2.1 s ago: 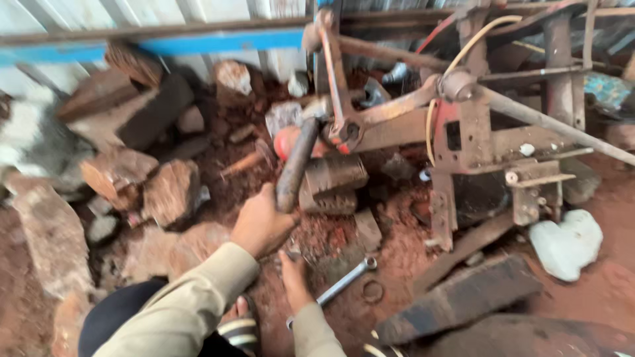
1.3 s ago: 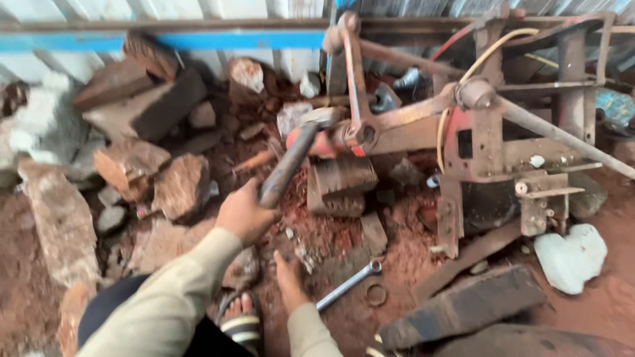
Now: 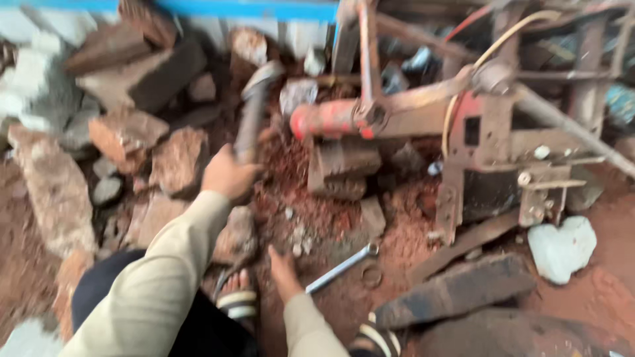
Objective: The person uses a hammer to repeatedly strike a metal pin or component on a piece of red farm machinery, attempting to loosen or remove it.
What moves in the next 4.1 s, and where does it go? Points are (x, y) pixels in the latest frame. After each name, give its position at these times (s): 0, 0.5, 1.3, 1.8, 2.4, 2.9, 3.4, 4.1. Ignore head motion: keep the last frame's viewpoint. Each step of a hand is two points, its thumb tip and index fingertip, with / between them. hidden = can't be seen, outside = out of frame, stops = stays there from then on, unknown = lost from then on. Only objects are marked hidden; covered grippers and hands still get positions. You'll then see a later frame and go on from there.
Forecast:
hammer with a dark handle: (250, 124) (285, 143) (287, 162) (278, 162) (315, 127) (314, 138) (221, 113) (315, 141)
left hand: (260, 169)/(239, 151) (283, 169)/(269, 161) (284, 204)/(261, 186) (280, 214)/(269, 207) (313, 184)/(299, 169) (311, 180)/(301, 172) (248, 152)/(248, 154) (308, 187)/(303, 186)
right hand: (272, 247)/(281, 250) (278, 247)/(287, 241) (300, 185)/(271, 184) (266, 182)/(261, 177) (280, 207)/(277, 207) (281, 223)/(279, 223) (281, 235)/(281, 235) (282, 241)/(280, 245)

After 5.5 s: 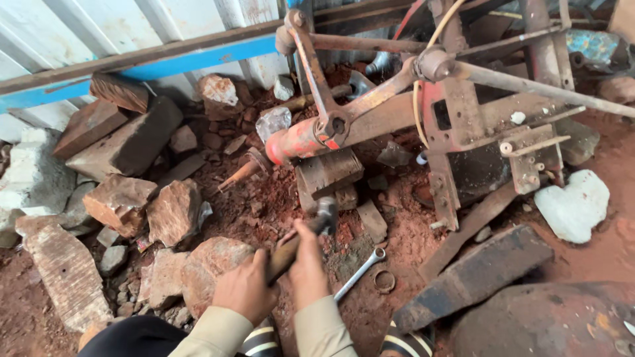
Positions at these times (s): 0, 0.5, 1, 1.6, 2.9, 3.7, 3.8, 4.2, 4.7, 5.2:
hammer with a dark handle: (298, 242) (328, 207) (324, 209) (350, 192) (247, 169) (240, 173) (248, 173) (224, 171) (237, 165) (247, 169)
left hand: (272, 282)/(265, 259) (293, 282)/(277, 256) (302, 284)/(284, 247) (321, 285)/(302, 255) (248, 212)/(240, 200) (241, 215)/(235, 209) (245, 218)/(243, 208) (229, 215)/(228, 210) (240, 204)/(239, 199) (239, 211)/(236, 199)
right hand: (293, 218)/(294, 222) (314, 205)/(314, 216) (315, 196)/(316, 206) (331, 189)/(333, 192) (250, 188)/(232, 192) (219, 193)/(221, 202) (232, 195)/(232, 202) (207, 193)/(206, 204) (219, 185)/(230, 204) (227, 190)/(229, 201)

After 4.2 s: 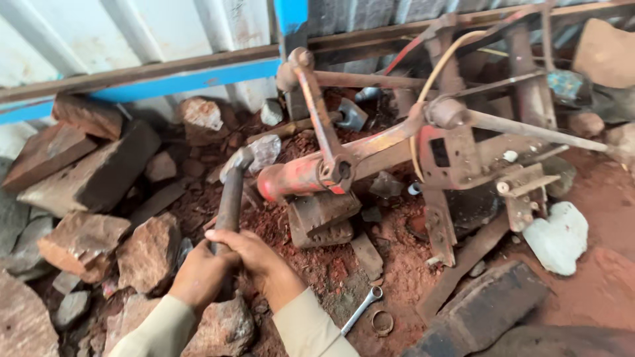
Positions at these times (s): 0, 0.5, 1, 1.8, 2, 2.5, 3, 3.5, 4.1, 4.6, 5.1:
hammer with a dark handle: (229, 204) (244, 198) (255, 200) (261, 192) (282, 200) (287, 203) (276, 193) (287, 206) (284, 208) (281, 208) (275, 199)
left hand: (237, 253)/(233, 246) (250, 243)/(247, 234) (249, 249)/(242, 233) (271, 244)/(267, 221) (266, 264)/(259, 231) (268, 271)/(256, 252) (257, 264)/(253, 239) (275, 273)/(267, 244) (267, 278)/(261, 255) (266, 276)/(257, 255) (258, 272)/(249, 251)
right hand: (213, 232)/(211, 243) (225, 221)/(236, 240) (234, 226)/(235, 237) (251, 222)/(243, 219) (253, 229)/(246, 223) (261, 239)/(259, 235) (255, 232)/(250, 240) (268, 248)/(263, 244) (264, 243)/(263, 256) (259, 247)/(256, 243) (254, 243)/(246, 252)

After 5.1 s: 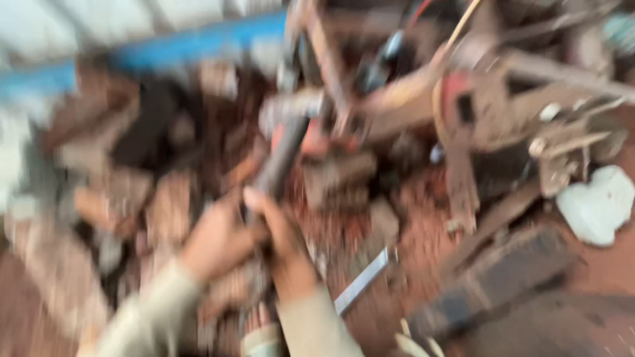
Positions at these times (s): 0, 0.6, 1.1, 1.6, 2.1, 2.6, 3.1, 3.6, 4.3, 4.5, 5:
hammer with a dark handle: (279, 163) (268, 178) (278, 169) (286, 165) (292, 155) (292, 158) (289, 163) (272, 168) (282, 169) (275, 175) (263, 195)
left hand: (261, 231)/(254, 212) (263, 226)/(255, 216) (280, 216)/(271, 193) (275, 225)/(261, 190) (281, 207)/(277, 184) (275, 225)/(263, 211) (277, 225)/(264, 213) (258, 227)/(252, 207) (256, 236)/(248, 219) (265, 234)/(253, 225) (270, 237)/(263, 228)
right hand: (257, 204)/(250, 212) (250, 201)/(252, 209) (260, 195)/(256, 195) (264, 191)/(262, 196) (274, 190)/(265, 189) (262, 195)/(259, 194) (262, 197)/(256, 190) (244, 194)/(247, 198) (249, 209)/(245, 217) (248, 210)/(249, 215) (268, 210)/(249, 213)

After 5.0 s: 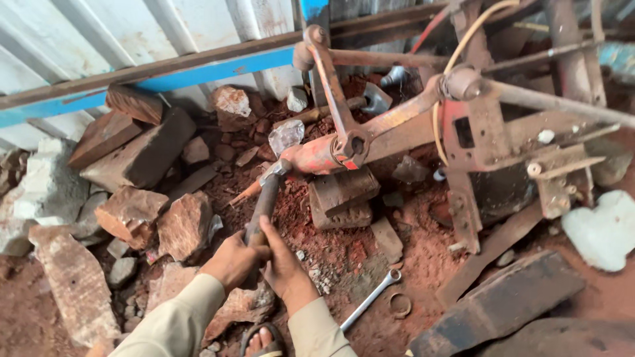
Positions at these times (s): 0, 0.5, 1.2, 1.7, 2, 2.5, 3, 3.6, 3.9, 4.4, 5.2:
hammer with a dark handle: (264, 208) (275, 184) (290, 180) (285, 189) (323, 188) (359, 245) (345, 243) (351, 226) (330, 251) (337, 237) (313, 258)
left hand: (270, 250)/(263, 241) (288, 232)/(259, 208) (287, 243)/(270, 212) (282, 242)/(269, 225) (295, 255)/(284, 229) (315, 284)/(320, 244) (324, 295)/(317, 254) (335, 289)/(330, 273) (314, 311)/(300, 290) (314, 301)/(297, 267) (309, 313)/(300, 311)
right hand: (268, 223)/(250, 226) (262, 199)/(258, 204) (268, 208)/(269, 209) (269, 215)/(265, 220) (287, 216)/(288, 218) (341, 232)/(328, 235) (336, 229)/(337, 235) (338, 227)/(333, 220) (305, 245)/(308, 251) (323, 236)/(322, 248) (293, 253)/(294, 258)

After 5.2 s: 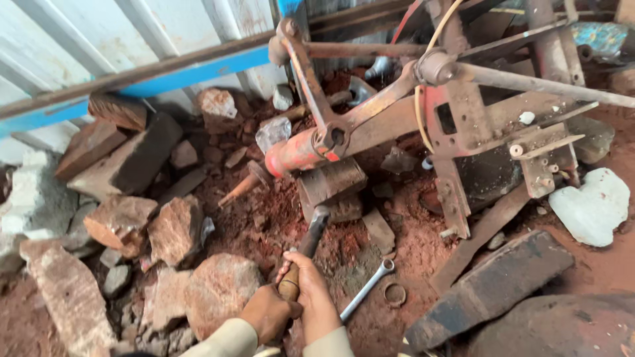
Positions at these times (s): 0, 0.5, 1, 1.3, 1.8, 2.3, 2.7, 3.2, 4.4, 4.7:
hammer with a dark handle: (304, 253) (315, 241) (310, 227) (302, 251) (328, 224) (317, 231) (308, 250) (309, 251) (323, 218) (299, 270)
left hand: (301, 308)/(292, 307) (305, 301)/(287, 298) (302, 293)/(284, 259) (302, 305)/(291, 309) (323, 284)/(304, 253) (316, 291)/(290, 259) (317, 309)/(306, 305) (314, 313)/(296, 295) (317, 300)/(305, 271) (306, 286)/(313, 302)
right hand: (283, 249)/(285, 254) (301, 240)/(300, 253) (287, 232)/(287, 238) (288, 247)/(289, 258) (312, 226)/(311, 232) (299, 240)/(299, 246) (293, 253)/(295, 258) (297, 254)/(298, 264) (305, 233)/(302, 237) (290, 260)/(292, 270)

